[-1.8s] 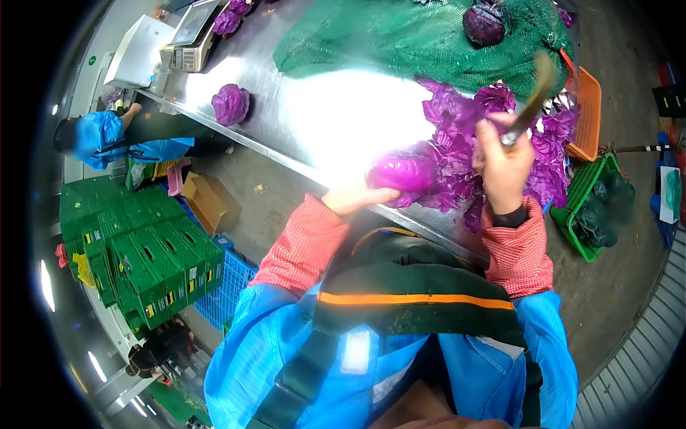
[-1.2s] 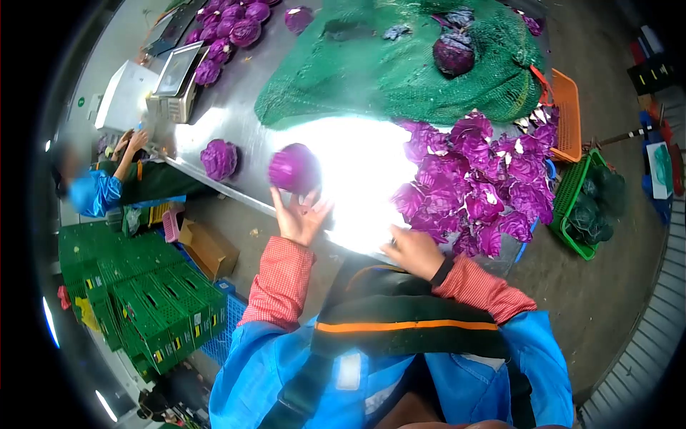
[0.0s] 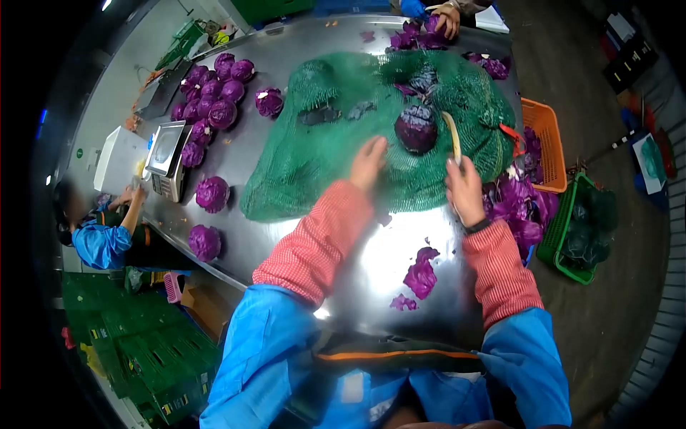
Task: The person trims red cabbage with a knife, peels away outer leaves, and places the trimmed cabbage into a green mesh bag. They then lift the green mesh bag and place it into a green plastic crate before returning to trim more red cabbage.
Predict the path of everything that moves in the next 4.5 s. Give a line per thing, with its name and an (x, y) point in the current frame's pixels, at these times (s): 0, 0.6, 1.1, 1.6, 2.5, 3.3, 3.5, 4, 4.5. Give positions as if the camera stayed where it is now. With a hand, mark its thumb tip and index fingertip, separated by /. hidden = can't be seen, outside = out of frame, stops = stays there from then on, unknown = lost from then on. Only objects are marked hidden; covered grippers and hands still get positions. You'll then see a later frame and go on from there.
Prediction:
curved knife: (456, 145) (460, 147) (566, 261) (521, 156) (509, 138) (509, 246) (457, 269) (456, 272) (453, 260)
dark untrimmed red cabbage: (416, 129) (429, 149) (547, 257) hidden hidden hidden hidden hidden hidden
red cabbage with white stem: hidden hidden hidden (493, 139) (482, 147) (434, 272) (442, 276) stops
green mesh bag: (370, 134) (370, 134) (370, 134) (382, 140) (386, 155) stops
left hand: (383, 138)/(380, 138) (412, 137)/(414, 139) (504, 197)/(496, 160) (511, 199)/(518, 184) (453, 122)/(455, 135) (434, 295)/(426, 261) (446, 296)/(433, 257) (451, 290)/(440, 255) (449, 292)/(442, 262)
right hand: (449, 161)/(448, 163) (447, 161)/(447, 166) (550, 268)/(553, 262) (509, 175)/(512, 161) (504, 152)/(501, 162) (497, 271)/(499, 262) (461, 288)/(465, 283) (465, 283)/(465, 280) (463, 270)/(464, 265)

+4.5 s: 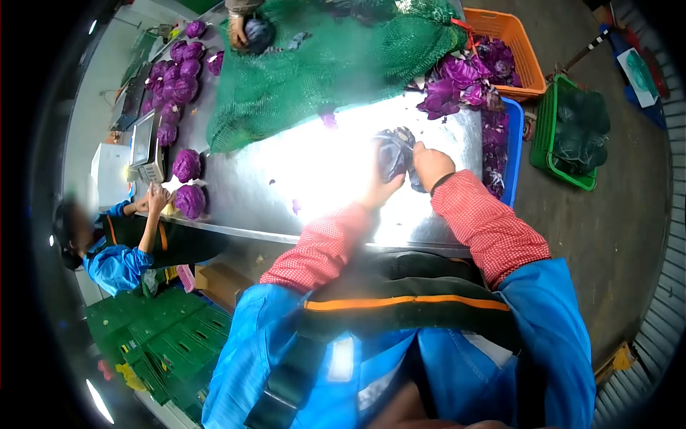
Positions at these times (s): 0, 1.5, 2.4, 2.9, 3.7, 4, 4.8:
curved knife: (411, 147) (392, 171) (396, 138) (375, 151) hidden hidden hidden
red cabbage with white stem: (392, 154) (365, 181) (357, 187) (374, 183) (391, 175) (402, 166) (368, 180)
left hand: (404, 173)/(384, 138) (387, 198)/(358, 171) (370, 201)/(347, 174) (350, 232)/(341, 216) (405, 184)/(378, 158) (415, 181)/(390, 153) (370, 193)/(344, 173)
right hand: (424, 155)/(425, 151) (396, 181)/(403, 177) (392, 150)/(399, 134) (375, 180)/(381, 155) (422, 186)/(430, 187) (435, 168)/(440, 172) (413, 179)/(420, 176)

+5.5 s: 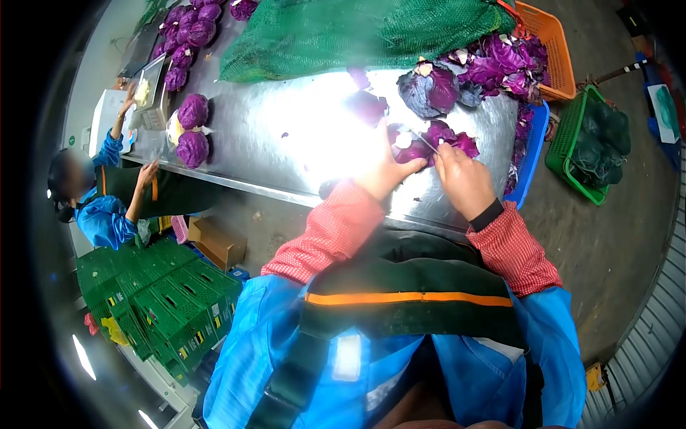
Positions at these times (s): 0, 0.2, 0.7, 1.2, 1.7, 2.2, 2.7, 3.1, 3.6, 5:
curved knife: (428, 144) (426, 143) (438, 128) (449, 115) (434, 102) (460, 98) (449, 115) (440, 131) (406, 151) (441, 101)
red cabbage with white stem: (407, 148) (410, 141) (413, 142) (392, 150) (398, 144) (376, 125) (383, 133) (358, 128) (376, 151) (399, 139)
left hand: (424, 162)/(391, 117) (425, 154)/(400, 121) (423, 158)/(407, 119) (398, 166)/(374, 125) (388, 147)/(387, 112) (342, 115)/(380, 119) (365, 119)/(398, 118) (331, 115)/(373, 111) (392, 180)/(360, 126) (405, 161)/(380, 124)
right hand: (438, 157)/(447, 159) (440, 156)/(449, 160) (427, 128)/(440, 108) (447, 130)/(457, 128) (433, 139)/(438, 108) (449, 139)/(458, 111) (409, 160)/(416, 118) (432, 176)/(431, 150) (407, 135)/(395, 157) (443, 112)/(450, 111)

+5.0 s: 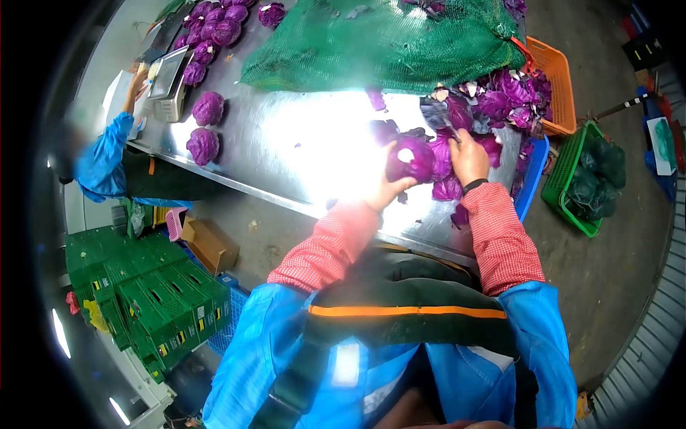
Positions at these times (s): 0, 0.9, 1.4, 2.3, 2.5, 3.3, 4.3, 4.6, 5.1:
curved knife: (451, 129) (451, 147) (420, 163) (411, 149) (406, 141) (444, 137) hidden hidden (456, 139)
red cabbage with white stem: (409, 161) (389, 163) (392, 174) (398, 160) (394, 165) (400, 169) (409, 166) (409, 170) (405, 174)
left hand: (414, 182)/(393, 145) (360, 152)/(396, 153) (395, 217)/(371, 151) (409, 163)/(389, 141) (404, 176)/(387, 147) (400, 172)/(394, 144) (403, 175)/(398, 147) (401, 172)/(400, 146) (392, 165)/(406, 145)
right hand: (452, 139)/(458, 139) (437, 183)/(440, 166) (426, 166)/(410, 179) (427, 156)/(436, 158) (416, 153)/(430, 153) (432, 163)/(451, 134) (425, 170)/(444, 133) (431, 175)/(436, 144) (445, 177)/(447, 165)

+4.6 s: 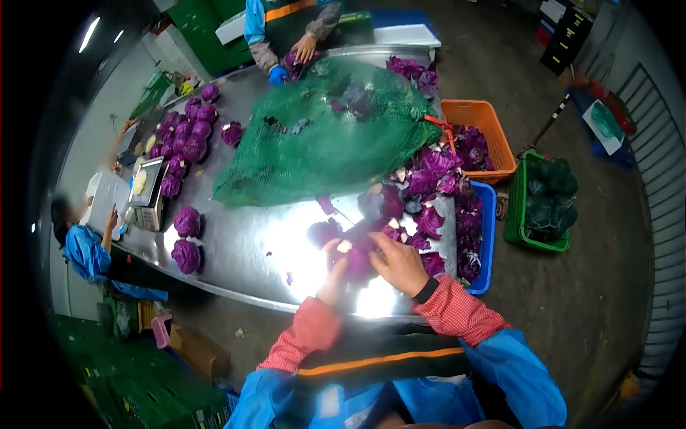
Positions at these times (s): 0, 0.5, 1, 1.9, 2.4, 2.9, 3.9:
curved knife: hidden (386, 222) (390, 242) (372, 255) (378, 246) (381, 232) (388, 225)
red cabbage with white stem: (355, 255) (352, 260) (359, 245) (350, 258) (371, 246) (375, 246) (368, 253)
left hand: (348, 259)/(345, 239) (339, 254)/(349, 237) (334, 242)/(369, 241) (364, 282)/(332, 240) (382, 259)/(355, 229) (383, 263)/(362, 227) (382, 273)/(352, 230)
right hand: (373, 255)/(371, 231) (385, 254)/(384, 245) (374, 251)/(382, 215) (373, 255)/(370, 271) (395, 252)/(404, 255) (387, 239)/(396, 236) (391, 250)/(385, 235)

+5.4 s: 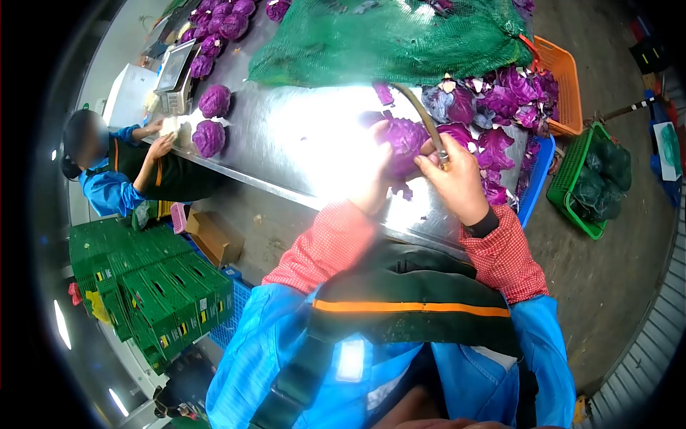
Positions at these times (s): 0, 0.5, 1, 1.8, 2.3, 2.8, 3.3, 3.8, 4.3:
curved knife: (430, 127) (453, 126) (430, 141) (429, 144) (430, 133) (432, 123) (443, 136) (444, 135) (469, 129)
red cabbage with white stem: (402, 147) (397, 145) (406, 160) (403, 168) (404, 163) (409, 172) (412, 160) (413, 159) (408, 154)
left hand: (385, 143)/(389, 126) (367, 131)/(395, 125) (375, 136)/(421, 147) (421, 189)/(400, 146) (425, 177)/(399, 151) (422, 194)/(410, 152) (431, 182)/(405, 137) (424, 176)/(402, 139) (387, 147)/(407, 144)
right hand: (419, 160)/(425, 145) (444, 161)/(448, 147) (435, 178)/(438, 157) (431, 160)/(430, 165) (435, 167)/(443, 172) (434, 147)/(443, 139) (434, 166)/(437, 139) (431, 166)/(433, 148) (456, 163)/(465, 144)

